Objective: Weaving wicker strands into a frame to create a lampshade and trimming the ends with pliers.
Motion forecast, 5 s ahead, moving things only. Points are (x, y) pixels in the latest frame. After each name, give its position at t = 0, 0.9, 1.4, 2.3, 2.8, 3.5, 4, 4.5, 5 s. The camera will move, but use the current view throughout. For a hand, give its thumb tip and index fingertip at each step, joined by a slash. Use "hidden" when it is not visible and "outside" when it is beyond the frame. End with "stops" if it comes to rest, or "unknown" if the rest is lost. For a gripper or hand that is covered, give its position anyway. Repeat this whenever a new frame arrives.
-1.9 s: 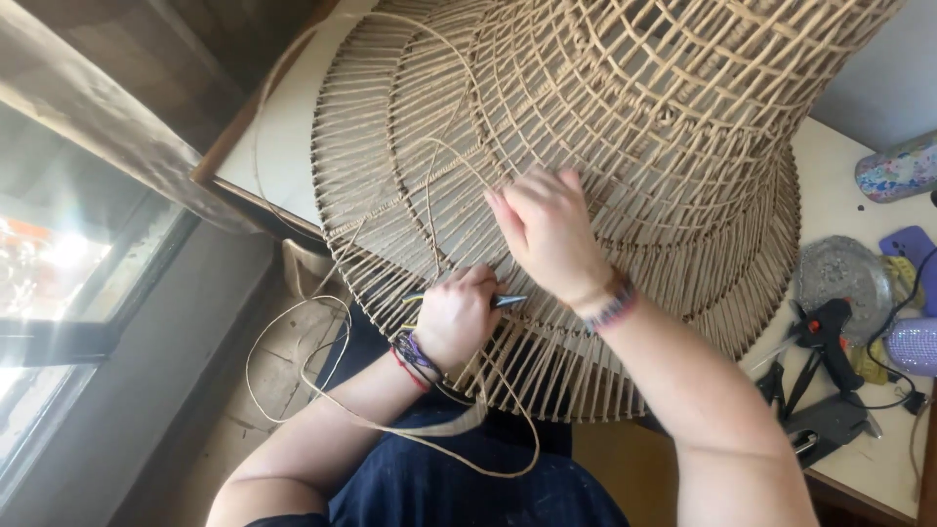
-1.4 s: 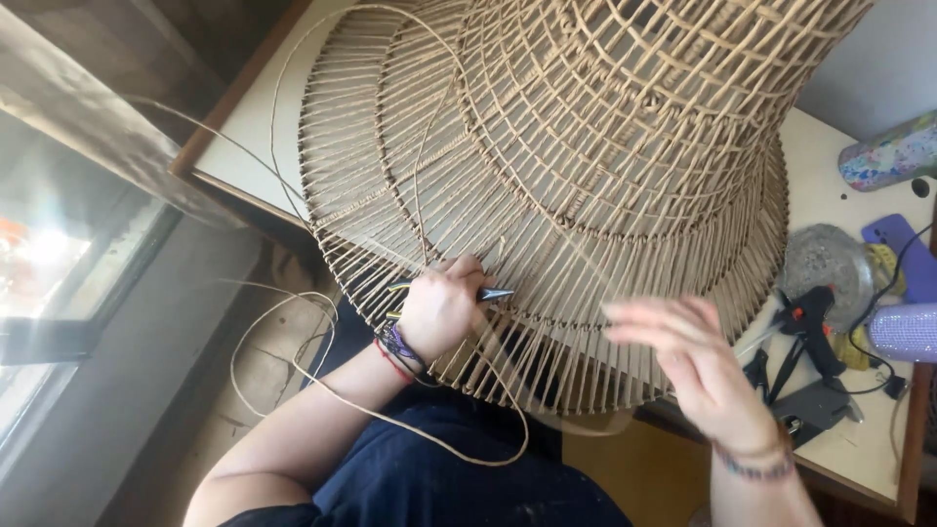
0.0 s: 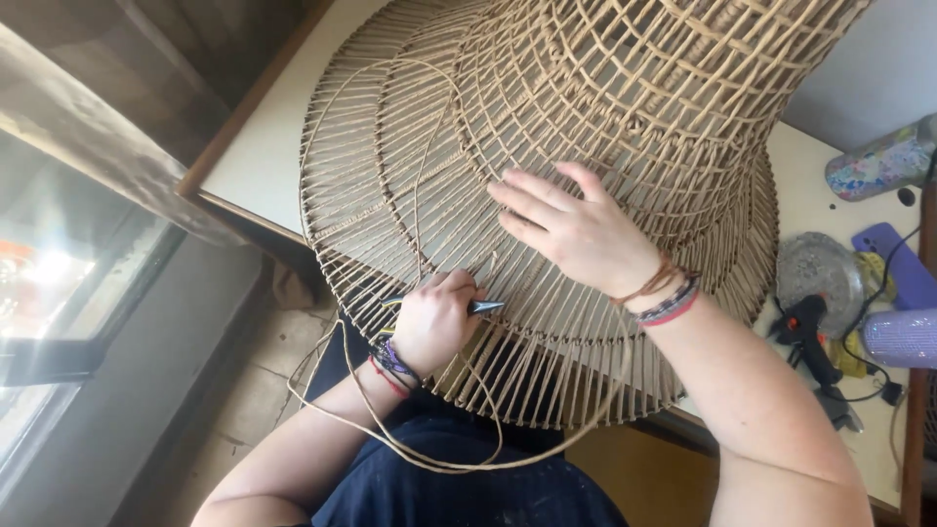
yellow and black needle-nose pliers: (474, 307) (472, 301) (475, 301) (475, 303) (477, 301) (475, 306) (474, 302) (364, 245) (351, 120)
long wicker strand: (564, 442) (606, 290) (560, 322) (559, 306) (495, 257) (454, 106) (566, 283) (538, 334) (437, 271)
left hand: (480, 302)/(467, 308) (484, 294)/(472, 298) (482, 296)/(468, 306) (482, 296)/(469, 308) (482, 302)/(468, 304) (483, 297)/(468, 306) (479, 302)/(466, 304) (370, 188)/(386, 211) (383, 126)/(371, 104)
right hand: (531, 220)/(500, 216) (605, 367)/(632, 392) (521, 222)/(503, 213) (575, 229)/(535, 214) (503, 257)/(518, 272) (517, 219)/(497, 212) (584, 323)/(596, 356) (510, 255)/(531, 223) (526, 214)/(533, 221)

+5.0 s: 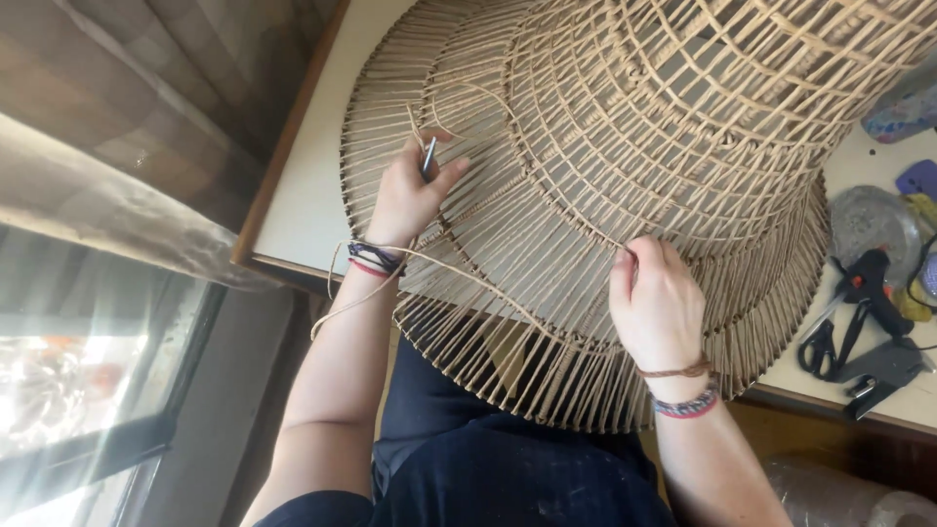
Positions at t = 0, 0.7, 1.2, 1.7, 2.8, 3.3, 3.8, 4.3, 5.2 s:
yellow and black needle-nose pliers: (429, 164) (323, 137) (361, 162) (463, 162) (434, 174) (419, 159) (415, 159) (463, 227) (552, 384)
long wicker strand: (527, 315) (546, 306) (583, 302) (551, 325) (565, 303) (547, 345) (571, 346) (583, 359) (499, 457)
woven wicker lampshade: (615, 164) (602, 172) (595, 168) (586, 169) (597, 168) (595, 170) (588, 167) (594, 167) (573, 186)
left hand: (463, 169)/(447, 145) (399, 128)/(440, 81) (423, 149)/(466, 93) (428, 148)/(476, 91) (448, 161)/(471, 135) (490, 185)/(520, 174) (495, 181)/(505, 180) (462, 212)/(494, 196) (570, 456)/(560, 407)
right hand: (621, 256)/(626, 262) (609, 247)/(622, 294) (677, 284)/(674, 260) (569, 276)/(610, 227) (613, 271)/(633, 296) (584, 231)/(614, 271) (626, 281)/(638, 315) (639, 283)/(643, 275) (525, 327)/(548, 283)

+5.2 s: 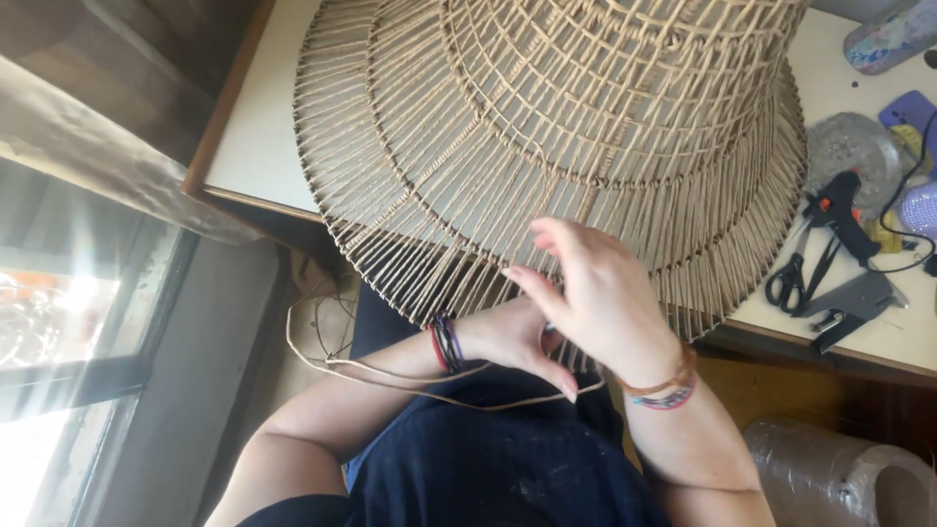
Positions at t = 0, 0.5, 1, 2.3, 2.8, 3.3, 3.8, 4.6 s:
yellow and black needle-nose pliers: (549, 328) (533, 314) (510, 367) (577, 240) (562, 204) (640, 270) (649, 279) (599, 214)
long wicker strand: (505, 404) (574, 436) (458, 430) (513, 212) (515, 192) (538, 183) (598, 212) (568, 140)
left hand: (574, 393)/(559, 349) (555, 293)/(564, 301) (491, 359)/(535, 371) (521, 139)/(527, 135) (530, 121)/(532, 125) (508, 104)/(515, 105) (581, 210)/(593, 148) (558, 136)/(560, 132)
right hand: (514, 274)/(532, 228) (602, 321)/(570, 288) (486, 235)/(486, 177) (578, 291)/(551, 264) (564, 252)/(533, 230) (649, 306)/(668, 279) (652, 318)/(645, 293) (610, 255)/(583, 249)

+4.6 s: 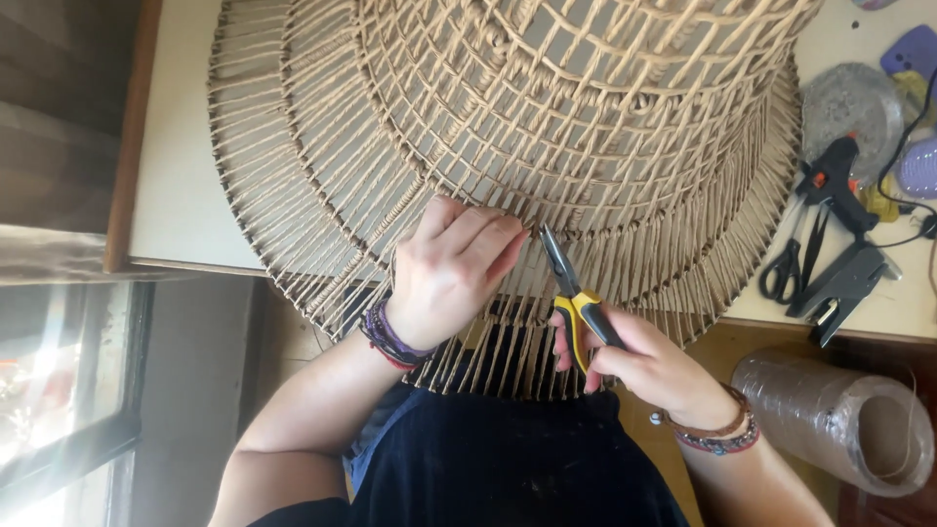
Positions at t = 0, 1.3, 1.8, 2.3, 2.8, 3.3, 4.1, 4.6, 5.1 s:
yellow and black needle-nose pliers: (574, 300) (689, 329) (708, 314) (595, 303) (589, 273) (629, 287) (623, 279) (682, 271) (785, 281)
long wicker strand: (527, 234) (585, 244) (579, 255) (377, 245) (516, 234) (409, 223) (398, 223) (570, 233) (627, 230)
woven wicker lampshade: (512, 139) (514, 133) (524, 139) (533, 148) (526, 146) (531, 139) (529, 159) (527, 158) (547, 163)
left hand: (515, 229)/(516, 226) (530, 244)/(526, 211) (492, 244)/(500, 203) (516, 249)/(509, 252) (517, 232)/(503, 229) (578, 259)/(568, 248) (564, 243)/(549, 249) (522, 257)/(517, 220) (516, 257)/(486, 215)
right hand: (590, 352)/(559, 344) (711, 362)/(713, 326) (726, 344)/(716, 302) (623, 352)/(580, 328) (622, 306)/(603, 285) (649, 311)/(643, 284) (665, 317)/(614, 299) (711, 290)/(705, 265) (789, 296)/(794, 279)

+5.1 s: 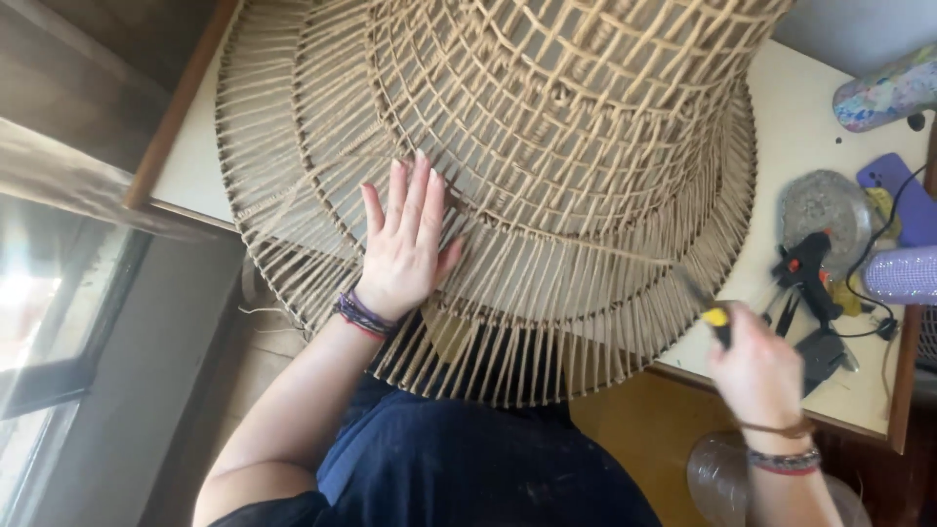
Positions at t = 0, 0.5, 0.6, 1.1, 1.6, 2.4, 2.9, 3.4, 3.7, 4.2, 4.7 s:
yellow and black needle-nose pliers: (712, 313) (751, 335) (680, 332) (451, 317) (454, 313) (454, 317) (458, 352) (399, 314) (404, 314) stops
long wicker strand: (578, 244) (574, 254) (546, 245) (489, 222) (559, 234) (612, 263) (608, 249) (472, 211) (511, 226) (528, 231) (519, 229)
woven wicker lampshade: (501, 146) (506, 154) (506, 154) (497, 157) (488, 155) (493, 169) (493, 186) (494, 159) stops
left hand: (461, 232)/(435, 179) (503, 302)/(519, 273) (566, 340)/(585, 288) (473, 324)/(457, 322) (466, 318)/(451, 313) (472, 321)/(455, 318) (486, 367)/(500, 348) (459, 326)/(456, 324) (465, 320)/(460, 316) (465, 317)/(464, 311) (472, 314)/(469, 309)
right hand: (713, 327)/(720, 312) (728, 355)/(742, 338) (682, 352)/(693, 325) (527, 260)/(537, 248) (635, 262)/(657, 273) (717, 300)/(700, 318) (701, 273)/(677, 287) (503, 225)/(529, 232) (548, 251)/(552, 277) (559, 255)/(564, 259) (561, 251)/(569, 258)

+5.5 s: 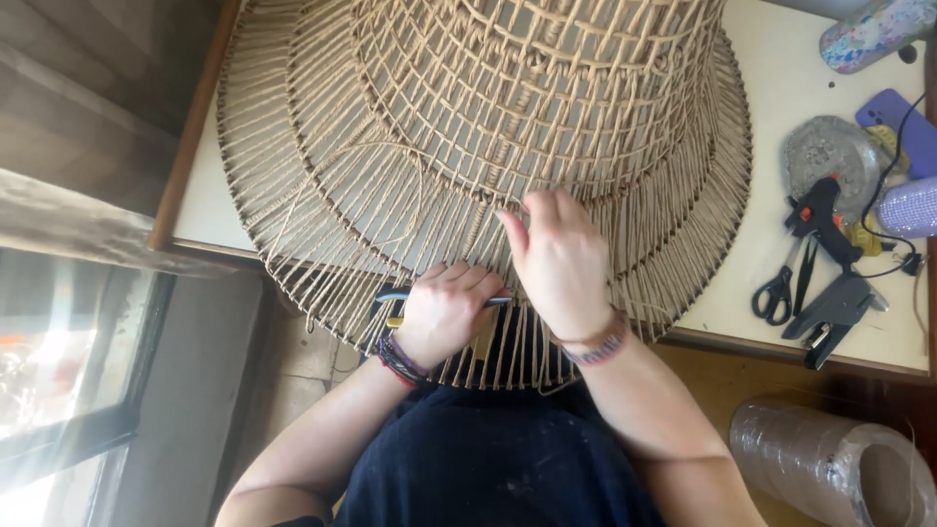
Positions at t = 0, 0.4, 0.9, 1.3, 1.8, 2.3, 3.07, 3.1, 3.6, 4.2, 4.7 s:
long wicker strand: (490, 198) (590, 233) (598, 243) (543, 209) (505, 197) (498, 195) (581, 230) (582, 221) (588, 236) stops
right hand: (499, 211)/(525, 214) (674, 271)/(678, 264) (676, 289)/(691, 301) (594, 239)/(606, 254) (538, 215)/(547, 225) (529, 210)/(541, 222) (656, 253)/(658, 266) (658, 251)/(660, 264) (655, 279)/(668, 295) (664, 268)/(670, 282) (658, 281)/(664, 300)

